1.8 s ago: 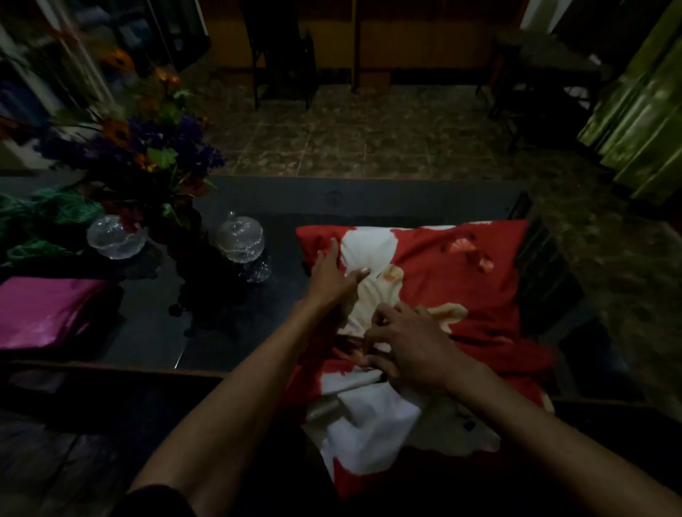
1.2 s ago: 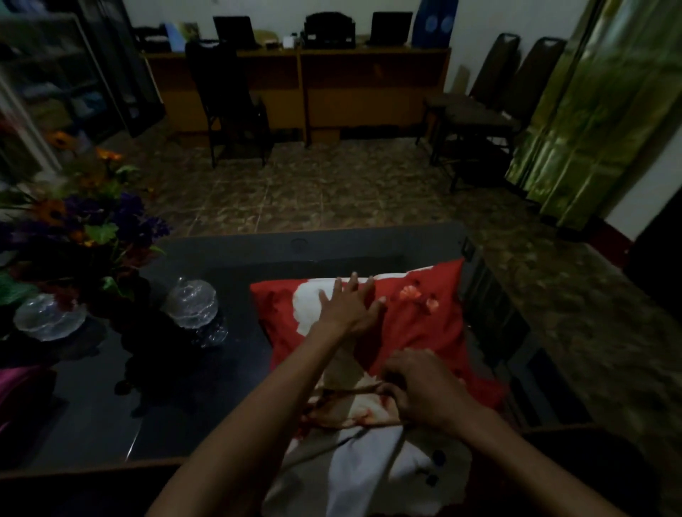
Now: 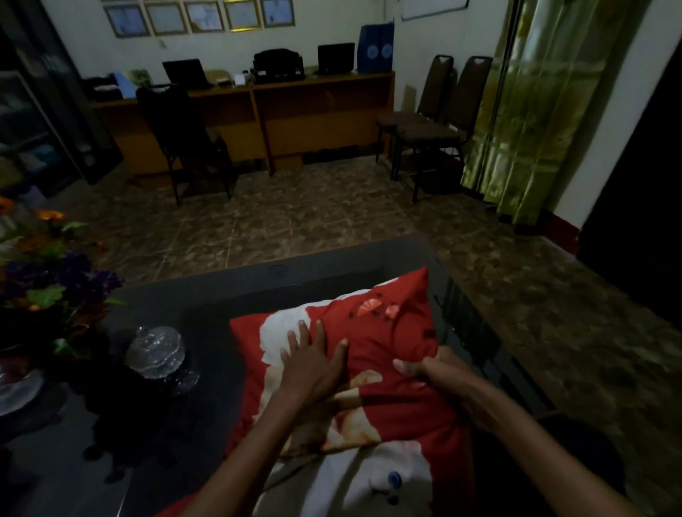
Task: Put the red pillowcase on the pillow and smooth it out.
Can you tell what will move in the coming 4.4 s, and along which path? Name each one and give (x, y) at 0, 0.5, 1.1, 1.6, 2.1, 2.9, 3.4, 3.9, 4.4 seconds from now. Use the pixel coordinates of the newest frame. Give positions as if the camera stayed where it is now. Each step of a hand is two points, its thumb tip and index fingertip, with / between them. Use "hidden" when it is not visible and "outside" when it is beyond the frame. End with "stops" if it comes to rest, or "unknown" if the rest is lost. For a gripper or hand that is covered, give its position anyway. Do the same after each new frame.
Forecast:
red cat-print pillowcase: (352, 400) (355, 315) (261, 316) (265, 338) (325, 285) (346, 301) (340, 314) (350, 325) (349, 326)
olive-brown pillow: hidden (453, 376) (326, 399) (273, 456) (329, 404) (395, 342) stops
left hand: (345, 339)/(318, 318) (319, 232)/(335, 257) (253, 287)/(259, 300) (242, 326)/(226, 322) (270, 266)/(258, 269) (302, 340)/(300, 350) (313, 365)/(320, 363) (339, 303)/(335, 285) (351, 318)/(332, 293)
right hand: (391, 364)/(404, 357) (329, 261)/(353, 244) (278, 294)/(263, 281) (308, 341)/(331, 351) (392, 279)/(398, 276) (363, 330)/(371, 319) (355, 346)/(369, 343) (363, 346)/(369, 334) (350, 295)/(366, 269)

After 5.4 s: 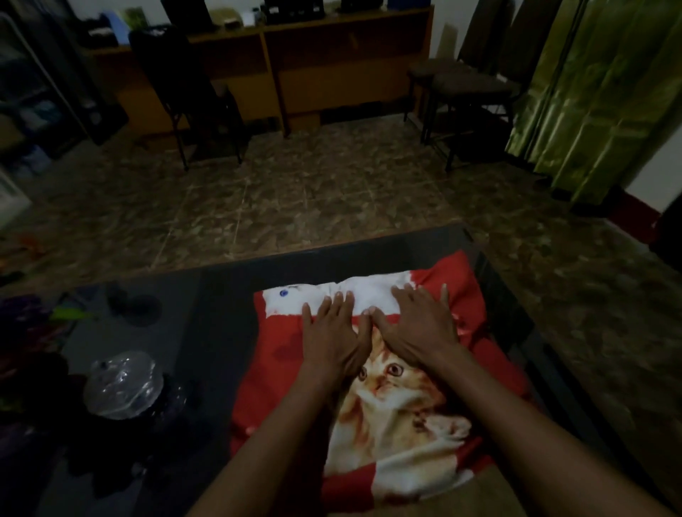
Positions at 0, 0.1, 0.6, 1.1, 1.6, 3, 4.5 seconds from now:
red cat-print pillowcase: (373, 384) (373, 384) (371, 378) (366, 376) (367, 378) (372, 387) (360, 423)
left hand: (367, 312)/(349, 291) (367, 307)/(350, 286) (320, 317)/(298, 295) (313, 322)/(293, 298) (348, 335)/(340, 310) (476, 444)/(485, 415) outside
right hand: (371, 306)/(393, 285) (374, 309)/(396, 287) (389, 303)/(425, 282) (377, 297)/(400, 273) (463, 393)/(461, 357) (515, 443)/(532, 373) outside/(319, 483)

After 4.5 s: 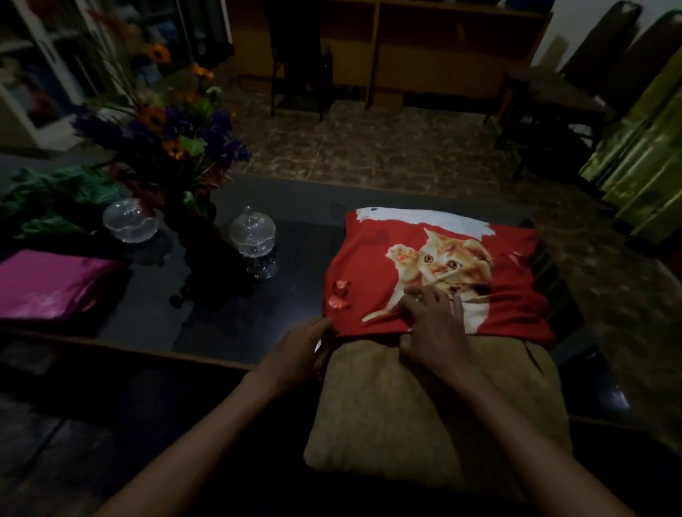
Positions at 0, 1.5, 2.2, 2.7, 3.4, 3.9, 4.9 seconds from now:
red cat-print pillowcase: (437, 277) (452, 286) (585, 122) (487, 132) (415, 233) (404, 262) (396, 293)
olive-brown pillow: (426, 400) (426, 400) (523, 290) (475, 303) (400, 352) (408, 370) (408, 370)
left hand: (330, 342)/(332, 341) (461, 362)/(473, 305) (482, 237)/(521, 190) (481, 160)/(484, 185) (349, 269)/(333, 251) (297, 316)/(301, 309) (279, 373)/(305, 337)
right hand: (406, 340)/(395, 311) (533, 380)/(553, 378) (588, 149)/(606, 131) (457, 191)/(456, 189) (386, 246)/(372, 237) (372, 308)/(362, 297) (462, 354)/(436, 337)

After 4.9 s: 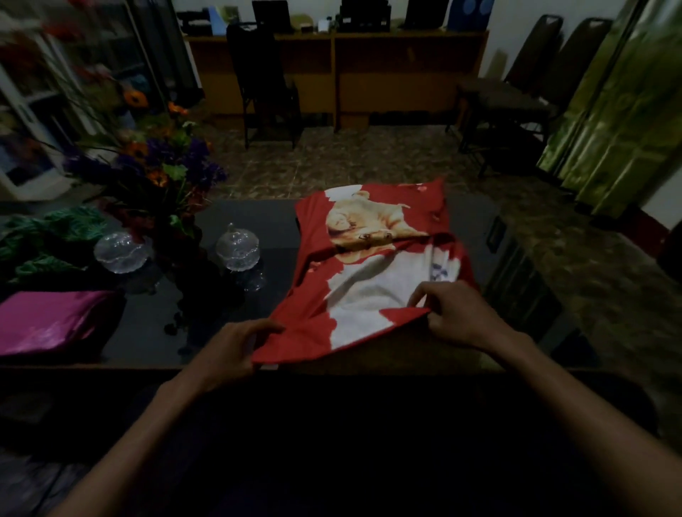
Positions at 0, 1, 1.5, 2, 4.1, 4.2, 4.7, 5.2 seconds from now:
red cat-print pillowcase: (368, 272) (377, 307) (373, 290) (383, 288) (440, 265) (457, 249) (436, 174) (392, 236)
olive-brown pillow: (400, 354) (400, 354) (400, 354) hidden (445, 239) (451, 207) (432, 288) (416, 317)
left hand: (273, 358)/(292, 321) (268, 385)/(276, 373) (253, 333)/(258, 311) (389, 356)/(407, 326) (453, 236)/(463, 213) (459, 209)/(459, 177) (353, 265)/(368, 256) (304, 300)/(311, 297)
right hand: (433, 318)/(408, 307) (477, 393)/(484, 389) (452, 321)/(445, 323) (447, 358)/(460, 369) (482, 217)/(479, 225) (486, 190)/(487, 195) (400, 197)/(401, 195) (334, 296)/(343, 267)

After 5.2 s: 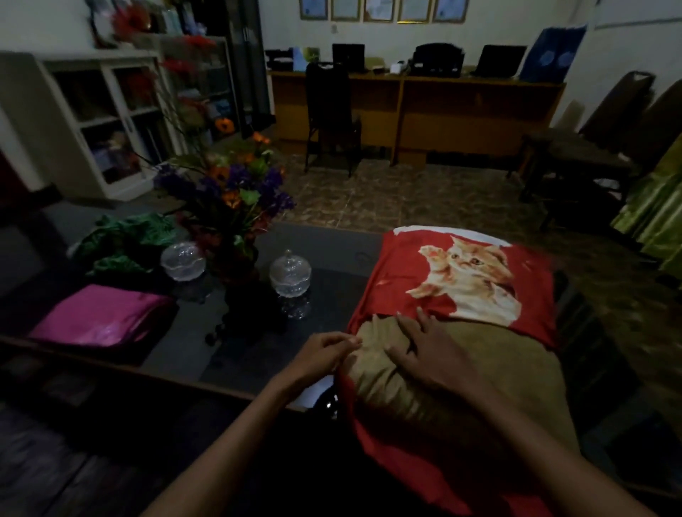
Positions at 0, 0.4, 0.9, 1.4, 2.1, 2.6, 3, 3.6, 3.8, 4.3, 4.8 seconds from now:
red cat-print pillowcase: (458, 293) (459, 290) (459, 291) (465, 269) (469, 267) (467, 272) (463, 271) (464, 290) (466, 296) (464, 303) (463, 297)
olive-brown pillow: (464, 378) (466, 377) (459, 376) (471, 348) (473, 343) (472, 344) (466, 348) (469, 379) (475, 379) (463, 384) (461, 371)
left hand: (353, 345)/(360, 343) (357, 356)/(355, 353) (344, 373)/(346, 360) (359, 374)/(361, 358) (369, 430)/(380, 386) (375, 362)/(379, 356) (359, 379)/(374, 367) (369, 386)/(380, 364) (396, 392)/(397, 377) (386, 415)/(382, 398) (422, 452)/(438, 416)
right hand: (386, 348)/(397, 315) (395, 385)/(384, 362) (420, 427)/(391, 358) (456, 324)/(440, 282) (459, 314)/(449, 270) (428, 363)/(409, 317) (401, 339)/(393, 311) (416, 369)/(396, 339) (397, 364)/(385, 353) (445, 419)/(426, 347) (448, 361)/(444, 327)

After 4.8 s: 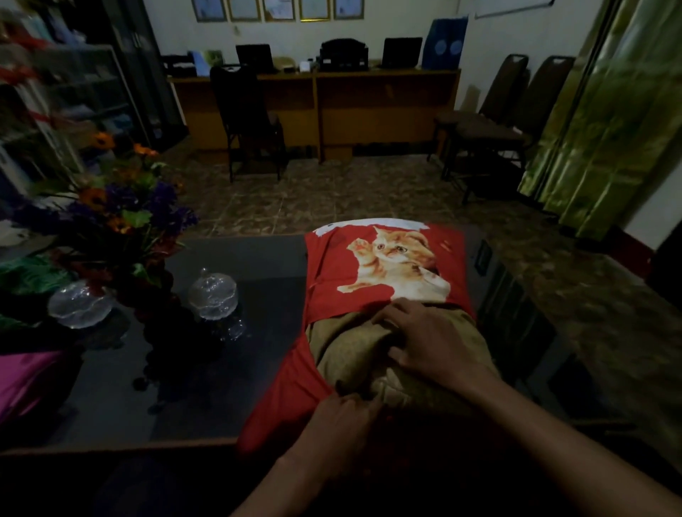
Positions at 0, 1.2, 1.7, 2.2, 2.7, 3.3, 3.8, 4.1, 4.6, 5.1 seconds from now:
red cat-print pillowcase: (386, 282) (391, 288) (397, 296) (394, 301) (384, 309) (386, 319) (374, 352) (369, 350) (375, 343) (368, 338)
olive-brown pillow: (394, 357) (395, 354) (389, 342) (371, 347) (332, 345) (345, 348) (328, 330) stops
left hand: (370, 450)/(381, 408) (450, 440)/(447, 422) (471, 410)/(455, 386) (363, 425)/(343, 408) (325, 385)/(322, 358) (309, 379)/(310, 358) (282, 405)/(266, 405) (271, 395)/(259, 405) (270, 370)/(241, 385) (196, 380)/(196, 375)
right hand: (381, 350)/(372, 317) (449, 391)/(449, 323) (455, 372)/(453, 355) (369, 361)/(366, 342) (361, 350)/(355, 339) (356, 353)/(351, 337) (368, 337)/(374, 345) (350, 338)/(361, 342) (328, 347)/(331, 350) (316, 318)/(324, 315)

